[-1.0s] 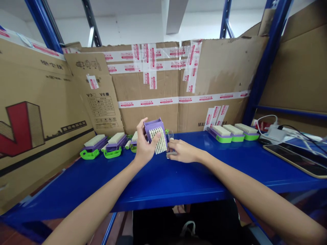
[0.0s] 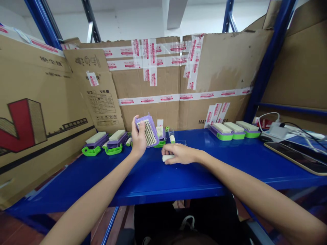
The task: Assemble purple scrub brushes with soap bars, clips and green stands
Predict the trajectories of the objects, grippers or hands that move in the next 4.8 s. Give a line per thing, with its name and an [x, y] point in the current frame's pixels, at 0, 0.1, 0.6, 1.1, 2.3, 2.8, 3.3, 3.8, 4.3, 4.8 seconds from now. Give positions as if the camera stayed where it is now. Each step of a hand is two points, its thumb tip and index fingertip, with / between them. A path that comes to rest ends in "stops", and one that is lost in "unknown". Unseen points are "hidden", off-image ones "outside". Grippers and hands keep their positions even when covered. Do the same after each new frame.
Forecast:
purple scrub brush with white bristles: [149, 133] [148, 132] [150, 133] [150, 133] [158, 136] [167, 145] [171, 146] stops
small white soap-like bar with green end: [168, 158] [167, 158] [168, 156] [168, 157] [177, 142] [178, 123] [176, 123] [172, 128] stops
right hand: [166, 164]/[164, 157] [166, 165]/[164, 158] [166, 161]/[165, 154] [166, 162]/[165, 156] [175, 143]/[174, 140] [176, 126]/[177, 114] [176, 126]/[174, 120] [173, 130]/[168, 125] stops

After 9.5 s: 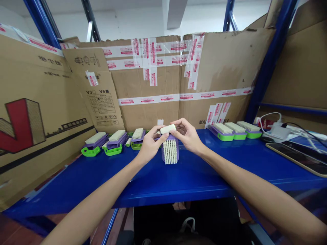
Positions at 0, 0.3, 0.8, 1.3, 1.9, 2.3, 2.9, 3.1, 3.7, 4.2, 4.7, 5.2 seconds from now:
right hand: [171, 131]/[172, 126] [169, 133]/[172, 127] [169, 132]/[170, 126] [169, 132]/[169, 126] [168, 132]/[169, 127] [168, 131]/[168, 129] [171, 131]/[171, 130] [172, 129]/[173, 133] [171, 132]/[170, 129] [170, 133]/[172, 134] stops

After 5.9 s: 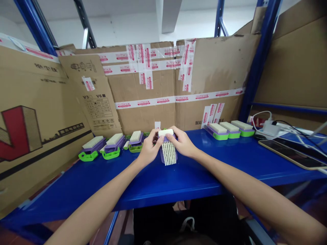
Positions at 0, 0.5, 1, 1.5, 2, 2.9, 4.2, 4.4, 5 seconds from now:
purple scrub brush with white bristles: [168, 151] [166, 152] [166, 152] [166, 151] [166, 150] [166, 150] [166, 150] [168, 149] [163, 141]
left hand: [163, 136]/[163, 134] [160, 134]/[159, 131] [161, 135]/[161, 133] [160, 134]/[160, 130] [161, 133]/[162, 131] [161, 132]/[159, 137] [169, 145]/[164, 134] [173, 153]/[166, 134] [170, 148]/[161, 133]
right hand: [166, 134]/[169, 137] [167, 134]/[168, 133] [167, 135]/[167, 134] [165, 136]/[166, 133] [164, 137]/[166, 134] [169, 131]/[169, 137] [170, 132]/[166, 134] [172, 131]/[166, 130] [172, 136]/[167, 124]

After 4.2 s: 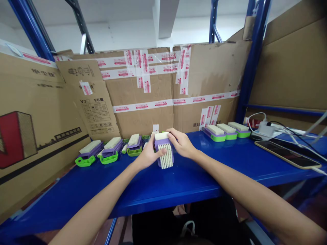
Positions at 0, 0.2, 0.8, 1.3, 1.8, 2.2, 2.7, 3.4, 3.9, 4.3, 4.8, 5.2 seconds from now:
purple scrub brush with white bristles: [165, 152] [166, 152] [162, 144] [160, 143] [162, 139] [162, 137] [155, 132] [152, 132] [155, 133] [159, 138] [159, 139] [160, 141]
small white soap-like bar with green end: [162, 136] [163, 135] [165, 135] [171, 137] [180, 130] [178, 129] [167, 122] [157, 117] [163, 120] [171, 128] stops
clear plastic cap: hidden hidden hidden hidden [174, 150] [174, 150] [174, 150] [171, 147] [173, 135] [179, 126] stops
left hand: [167, 148]/[163, 137] [172, 156]/[165, 137] [168, 151]/[159, 136] [164, 148]/[163, 135] [167, 146]/[157, 133] [165, 144]/[156, 131] [156, 134]/[148, 130] [145, 128]/[147, 134] [151, 130]/[149, 134] [158, 136]/[152, 136] [158, 136]/[152, 136] [158, 135]/[155, 138]
right hand: [168, 134]/[165, 136] [170, 133]/[165, 133] [170, 139]/[165, 127] [165, 141]/[167, 133] [175, 131]/[174, 126] [173, 130]/[173, 128] [172, 132]/[174, 133] [165, 148]/[167, 144] [168, 137]/[174, 130] [174, 127]/[176, 124] stops

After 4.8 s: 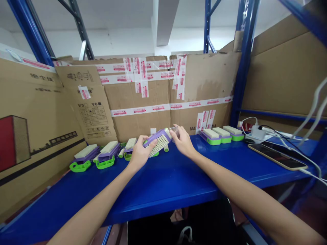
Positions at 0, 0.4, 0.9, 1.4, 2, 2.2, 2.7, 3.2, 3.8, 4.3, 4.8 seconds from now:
purple scrub brush with white bristles: [157, 143] [158, 145] [160, 146] [162, 146] [164, 148] [166, 152] [164, 152] [165, 154] stops
small white soap-like bar with green end: [168, 133] [169, 134] [169, 134] [169, 132] [167, 132] [167, 135] [162, 137] stops
clear plastic cap: [176, 131] [176, 130] [177, 128] [178, 127] [177, 128] [174, 128] [168, 129] [162, 134] [162, 137] stops
left hand: [156, 140]/[150, 140] [156, 139]/[153, 142] [160, 142]/[160, 141] [163, 146]/[160, 142] [164, 147]/[160, 144] [166, 152]/[159, 146] [165, 153]/[158, 139] [162, 146]/[162, 139] [159, 142]/[159, 134] stops
right hand: [171, 131]/[172, 125] [172, 130]/[172, 126] [175, 128]/[174, 127] [176, 128]/[177, 121] [175, 132]/[178, 123] [173, 132]/[174, 121] [171, 132]/[170, 124] [166, 137]/[165, 129] [165, 138]/[163, 132] stops

